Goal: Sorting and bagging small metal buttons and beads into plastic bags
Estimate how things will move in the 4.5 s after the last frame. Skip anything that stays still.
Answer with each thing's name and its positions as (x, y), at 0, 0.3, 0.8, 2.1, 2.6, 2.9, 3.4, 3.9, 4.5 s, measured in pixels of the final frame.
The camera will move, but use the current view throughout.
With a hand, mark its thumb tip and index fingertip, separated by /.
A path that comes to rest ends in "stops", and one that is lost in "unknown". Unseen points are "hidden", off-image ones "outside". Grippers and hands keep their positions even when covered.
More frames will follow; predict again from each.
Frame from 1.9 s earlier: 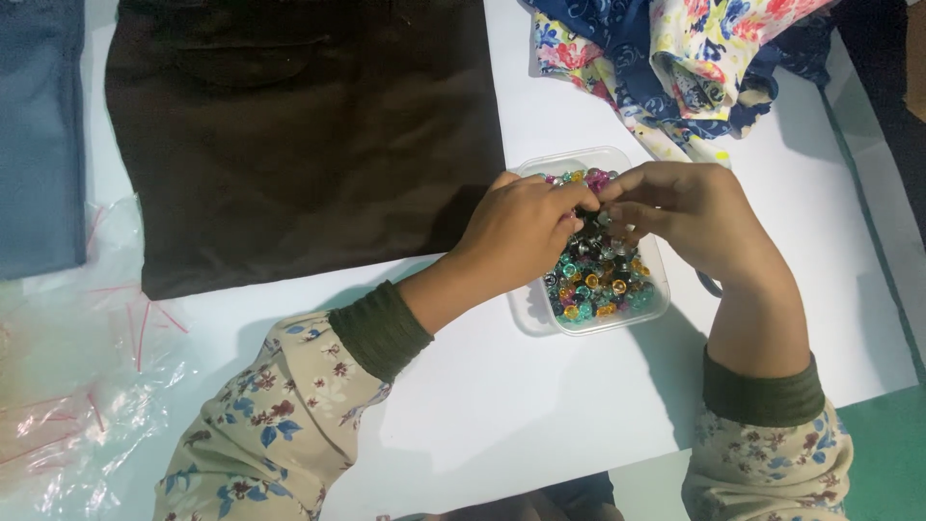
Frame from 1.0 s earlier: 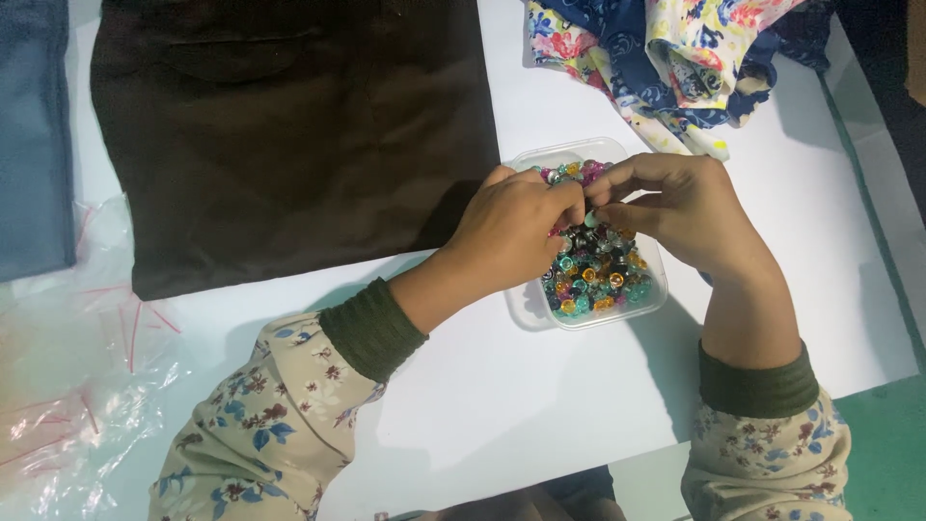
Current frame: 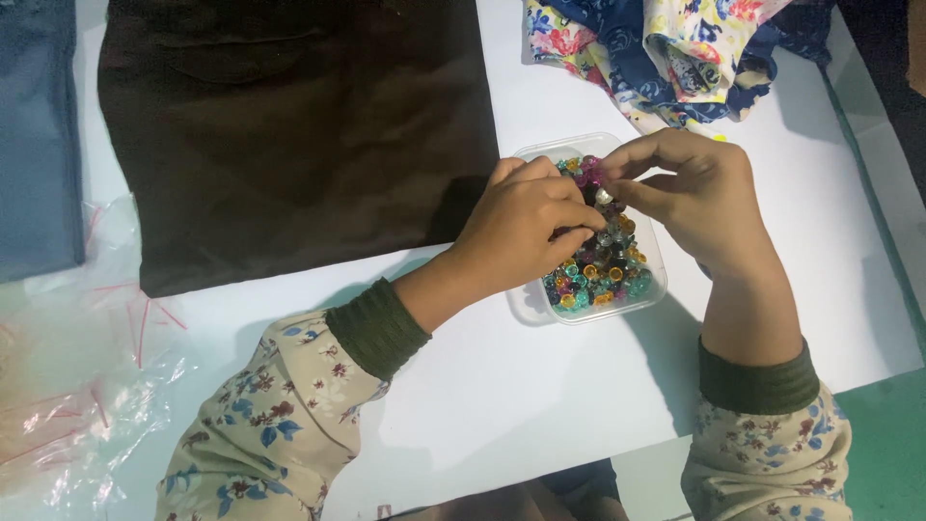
silver metal button: (603, 195) (603, 175) (416, 279) hidden (360, 269) stops
dark metal button: hidden (576, 222) (385, 267) hidden (344, 278) stops
left hand: (589, 228)/(603, 225) (570, 229)/(593, 211) (371, 272)/(378, 263) (399, 288)/(401, 283) (544, 180)/(537, 188) (544, 197)/(545, 185) (554, 191)/(556, 189) (558, 171)/(564, 166) (548, 186)/(549, 181)
right hand: (610, 181)/(606, 167) (611, 164)/(623, 138) (414, 279)/(402, 251) (449, 241)/(431, 229) (568, 200)/(563, 183) (573, 201)/(569, 183) (573, 188)/(576, 179) (586, 165)/(584, 157) (583, 181)/(580, 168)

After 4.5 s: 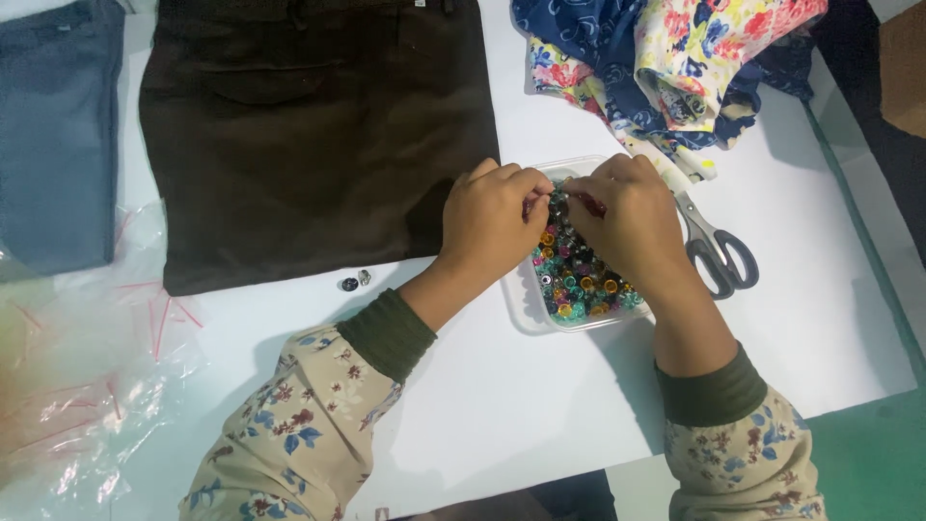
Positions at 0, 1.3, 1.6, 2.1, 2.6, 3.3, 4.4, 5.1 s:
dark metal button: hidden (543, 197) (458, 256) (341, 301) (345, 300) stops
silver metal button: hidden (542, 216) (476, 248) (364, 297) (361, 289) stops
left hand: (542, 203)/(542, 198) (532, 204)/(537, 193) (447, 263)/(451, 248) (326, 310)/(327, 299) (328, 305)/(324, 296) (526, 224)/(517, 231) (557, 232)/(569, 219) (555, 240)/(555, 237)
right hand: (575, 201)/(573, 188) (551, 210)/(561, 206) (482, 260)/(481, 269) (363, 305)/(367, 313) (361, 302)/(370, 300) (576, 203)/(565, 183) (599, 226)/(593, 207) (581, 239)/(577, 227)

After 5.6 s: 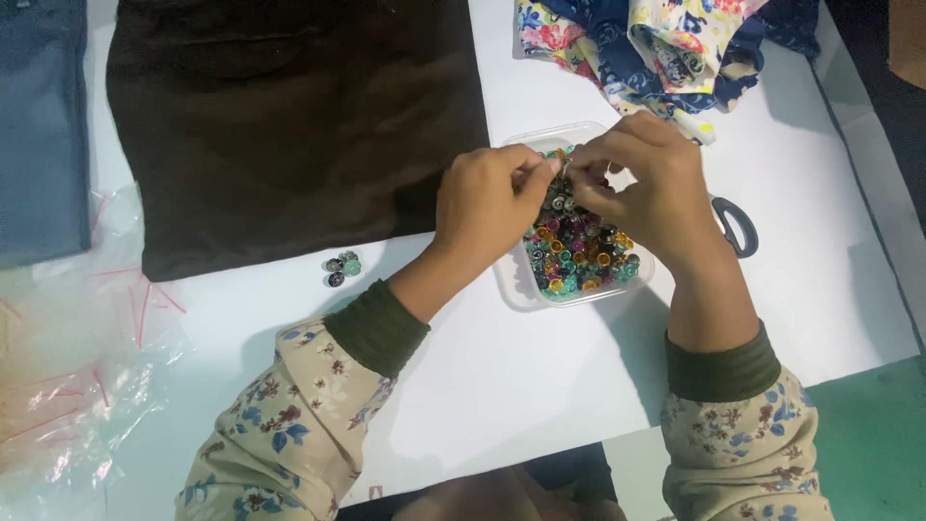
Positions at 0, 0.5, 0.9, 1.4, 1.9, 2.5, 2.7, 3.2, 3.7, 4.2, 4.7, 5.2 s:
dark metal button: hidden hidden hidden hidden hidden (572, 181) (572, 175) (531, 175) (332, 284) (329, 293) stops
silver metal button: hidden hidden hidden hidden hidden (590, 179) (582, 183) (543, 176) (361, 281) (336, 291) (345, 287) (353, 283)
left hand: (552, 168)/(544, 183) (542, 166)/(553, 174) (543, 179)/(541, 179) (552, 204)/(555, 207) (562, 194)/(551, 199) (563, 178)/(570, 175) (563, 177)/(575, 166) (536, 186)/(535, 156) (328, 291)/(326, 274) (322, 296)/(313, 281) (413, 308)/(413, 296) (564, 201)/(567, 180)
right hand: (567, 169)/(571, 163) (585, 172)/(572, 161) (585, 194)/(579, 177) (609, 219)/(598, 199) (588, 215)/(576, 201) (582, 188)/(596, 166) (568, 186)/(583, 169) (531, 190)/(544, 184) (367, 279)/(355, 275) (352, 288)/(333, 283) (425, 244)/(405, 235) (610, 176)/(597, 165)

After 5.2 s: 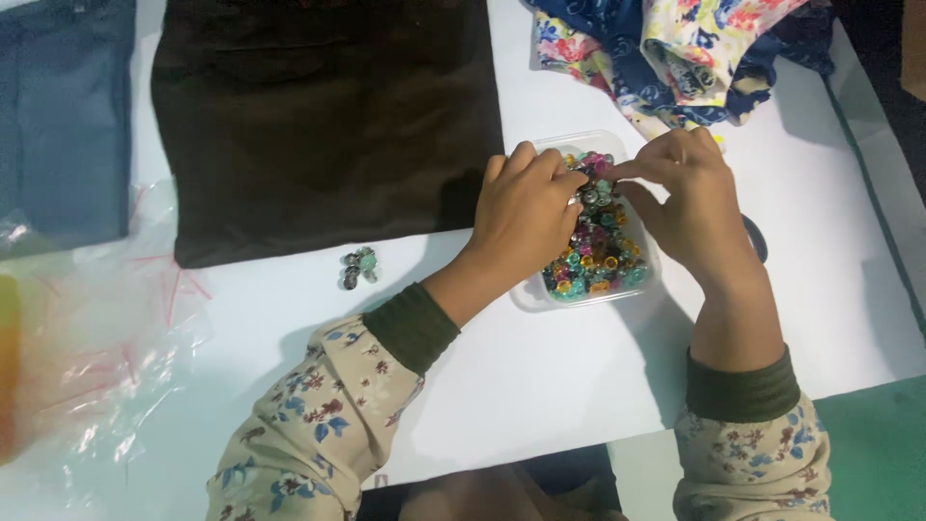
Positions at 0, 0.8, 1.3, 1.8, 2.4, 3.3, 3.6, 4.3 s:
small clear zip bag: hidden hidden hidden hidden hidden (203, 263) (268, 254) (256, 279)
silver metal button: hidden hidden (449, 299) (348, 310) hidden hidden hidden hidden
silver metal button: hidden (595, 178) (460, 264) (362, 308) hidden hidden hidden hidden
left hand: (576, 205)/(580, 185) (584, 202)/(585, 189) (448, 303)/(453, 296) (345, 320)/(344, 305) (157, 376)/(130, 363) (194, 254)/(193, 245) (248, 250)/(250, 238) (287, 280)/(262, 277)
right hand: (622, 183)/(609, 171) (602, 180)/(604, 172) (459, 270)/(472, 286) (370, 316)/(380, 324) (221, 370)/(191, 379) (234, 253)/(221, 244) (289, 247)/(278, 229) (259, 277)/(250, 275)

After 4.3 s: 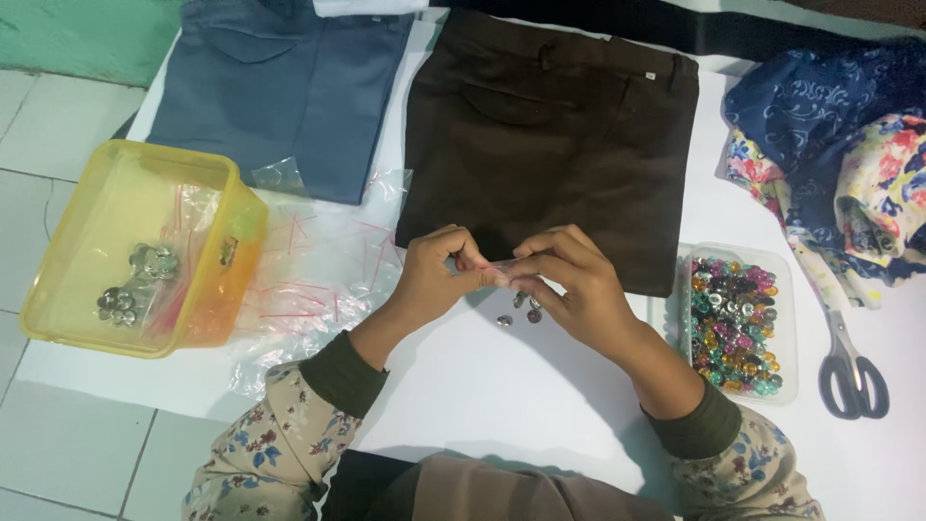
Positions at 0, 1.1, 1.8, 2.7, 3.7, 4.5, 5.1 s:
small clear zip bag: (495, 274) (481, 267) (502, 291) (505, 287) (501, 280) (503, 282) (506, 286)
left hand: (506, 279)/(486, 270) (480, 297)/(488, 232) (499, 327)/(509, 256) (503, 323)/(512, 255) (503, 314)/(508, 247) (506, 316)/(511, 248) (511, 318)/(516, 251)
right hand: (512, 275)/(508, 272) (516, 319)/(513, 324) (527, 291)/(518, 283) (538, 300)/(529, 287) (541, 277)/(544, 270) (545, 302)/(545, 303) (520, 281)/(518, 277)

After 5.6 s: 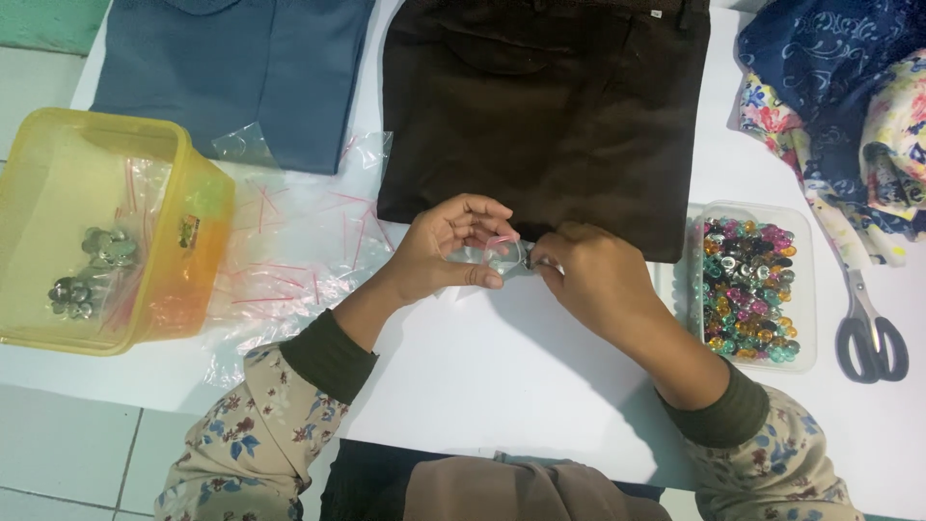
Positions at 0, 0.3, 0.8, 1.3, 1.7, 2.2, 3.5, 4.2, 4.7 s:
small clear zip bag: (502, 255) (502, 254) (506, 255) (502, 252) (502, 253) (508, 255) (505, 250) (496, 235) (497, 236)
left hand: (506, 289)/(508, 215) (505, 288)/(508, 215) (509, 291)/(512, 217) (507, 288)/(509, 214) (507, 288)/(508, 213) (512, 294)/(514, 218) (511, 286)/(509, 209) (504, 260)/(498, 198) (503, 263)/(497, 198)
right hand: (550, 264)/(543, 256) (547, 271)/(543, 270) (532, 249)/(535, 238) (548, 252)/(540, 247) (555, 258)/(551, 252) (528, 260)/(527, 246) (538, 245)/(543, 235) (526, 263)/(530, 249) (539, 228)/(544, 220)

